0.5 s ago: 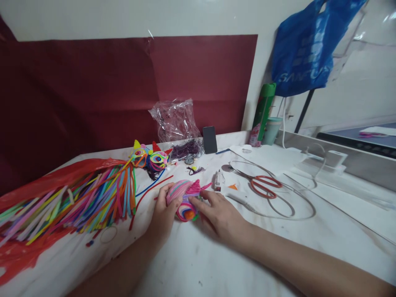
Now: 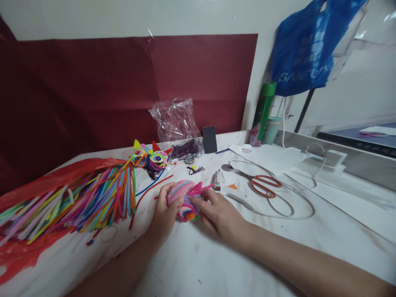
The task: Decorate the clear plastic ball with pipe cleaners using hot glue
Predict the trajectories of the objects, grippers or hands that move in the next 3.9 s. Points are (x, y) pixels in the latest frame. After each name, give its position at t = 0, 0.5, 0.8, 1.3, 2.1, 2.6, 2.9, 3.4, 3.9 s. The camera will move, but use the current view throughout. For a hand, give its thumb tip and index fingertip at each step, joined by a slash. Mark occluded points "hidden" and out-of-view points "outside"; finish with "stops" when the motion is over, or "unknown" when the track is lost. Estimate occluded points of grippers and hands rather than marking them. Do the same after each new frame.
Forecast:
plastic ball decorated with pink pipe cleaners: (185, 200) (186, 202) (183, 200) (186, 194) (181, 192) (178, 187) (176, 187) (179, 190) (175, 185)
right hand: (199, 214)/(189, 200) (200, 215)/(189, 200) (201, 216)/(188, 196) (204, 210)/(193, 198) (206, 208)/(197, 193) (207, 196)/(214, 207) (208, 200)/(203, 199) (202, 204)/(200, 199) (224, 174)/(226, 178)

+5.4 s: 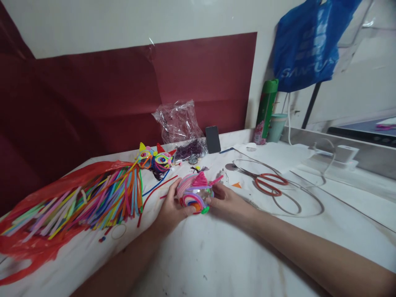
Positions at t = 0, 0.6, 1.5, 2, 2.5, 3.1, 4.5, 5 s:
plastic ball decorated with pink pipe cleaners: (194, 194) (187, 191) (175, 186) stops
white hot glue gun: (223, 179) (223, 179) (218, 181) (202, 205) stops
left hand: (194, 207)/(182, 179) (193, 202)/(177, 177) (181, 195)/(168, 175) (183, 196)/(172, 175) stops
right hand: (204, 200)/(202, 190) (212, 182)/(210, 180) (222, 190)/(223, 192) (209, 212)/(213, 218) (211, 213)/(213, 218) (212, 213)/(213, 217) (213, 215)/(213, 219) (214, 216)/(213, 220)

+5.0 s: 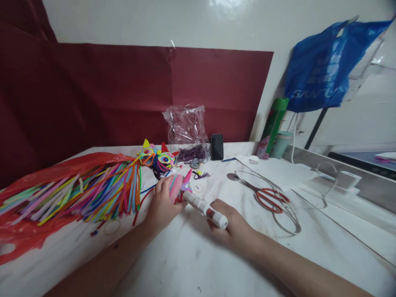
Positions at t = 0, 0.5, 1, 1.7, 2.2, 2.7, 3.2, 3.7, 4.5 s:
plastic ball decorated with pink pipe cleaners: (179, 188) (178, 189) (178, 189) (178, 188) (176, 188) (176, 186) (187, 191) (197, 209) (197, 207)
white hot glue gun: (206, 210) (206, 211) (206, 209) (206, 209) (211, 208) (228, 188) stops
left hand: (183, 199)/(175, 177) (183, 199)/(174, 177) (182, 199)/(174, 177) (183, 199)/(174, 177) (182, 197)/(171, 175) (180, 194)/(167, 175) (190, 203)/(175, 176) (186, 201)/(192, 187) (192, 206)/(192, 189)
right hand: (215, 224)/(214, 228) (215, 223)/(214, 227) (215, 222)/(215, 226) (215, 222)/(214, 226) (213, 215)/(216, 223) (236, 198)/(232, 196) (212, 204)/(213, 181) (205, 220)/(201, 197) (206, 219)/(197, 206)

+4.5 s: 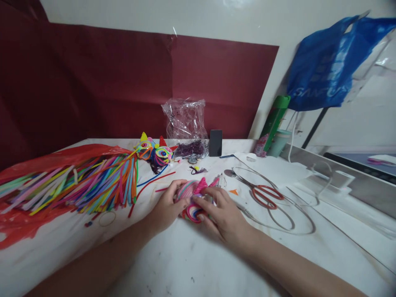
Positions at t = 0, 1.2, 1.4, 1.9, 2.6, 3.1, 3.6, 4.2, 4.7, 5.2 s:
left hand: (188, 200)/(189, 184) (185, 190)/(188, 183) (174, 185)/(176, 191) (176, 184)/(175, 187) (187, 191)/(181, 179) (191, 195)/(184, 183) (188, 194)/(184, 184) (187, 188)/(186, 183) (187, 198)/(185, 180) (179, 186)/(179, 179)
right hand: (202, 213)/(194, 200) (202, 209)/(194, 197) (203, 208)/(196, 194) (203, 207)/(197, 193) (203, 207)/(195, 194) (199, 213)/(192, 198) (208, 204)/(201, 194) (207, 205)/(200, 194) (218, 196)/(211, 196) (212, 199)/(204, 193)

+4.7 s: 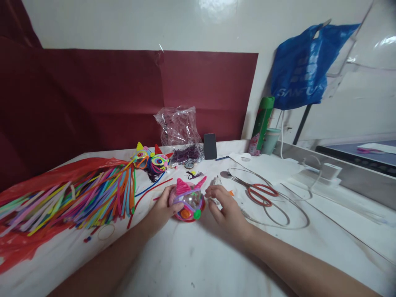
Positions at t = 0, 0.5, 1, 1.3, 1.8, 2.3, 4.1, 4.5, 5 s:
plastic ball decorated with pink pipe cleaners: (187, 202) (187, 200) (181, 202) (179, 200) (179, 201) (181, 203) (187, 203) stops
left hand: (183, 204)/(181, 186) (175, 193)/(175, 186) (179, 198)/(176, 183) (174, 195)/(172, 182) (174, 199)/(173, 183) (176, 202)/(176, 183) unknown
right hand: (212, 199)/(206, 200) (207, 203)/(200, 197) (208, 199)/(205, 200) (207, 196)/(206, 196) (205, 198)/(202, 198) (206, 207)/(194, 206) (205, 209)/(194, 193) (205, 207)/(196, 191) (203, 198)/(201, 195)

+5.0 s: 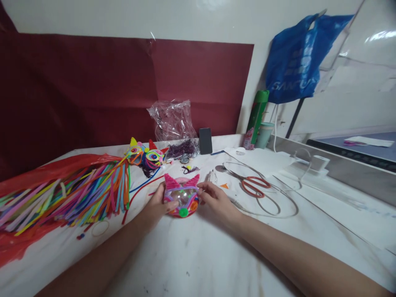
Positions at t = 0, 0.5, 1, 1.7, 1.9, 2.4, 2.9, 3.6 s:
plastic ball decorated with pink pipe cleaners: (182, 198) (185, 203) (186, 205) (185, 202) (180, 196) (182, 195) stops
left hand: (178, 202)/(177, 180) (180, 198)/(177, 182) (184, 198)/(178, 186) (184, 193)/(178, 184) (174, 184)/(175, 182) (175, 185)/(176, 185) (184, 195)/(177, 183) (188, 203)/(173, 184)
right hand: (197, 191)/(196, 189) (196, 195)/(199, 194) (194, 200)/(199, 194) (192, 198)/(196, 192) (190, 202)/(191, 189) (193, 195)/(192, 191) (192, 199)/(192, 192) (189, 202)/(194, 193)

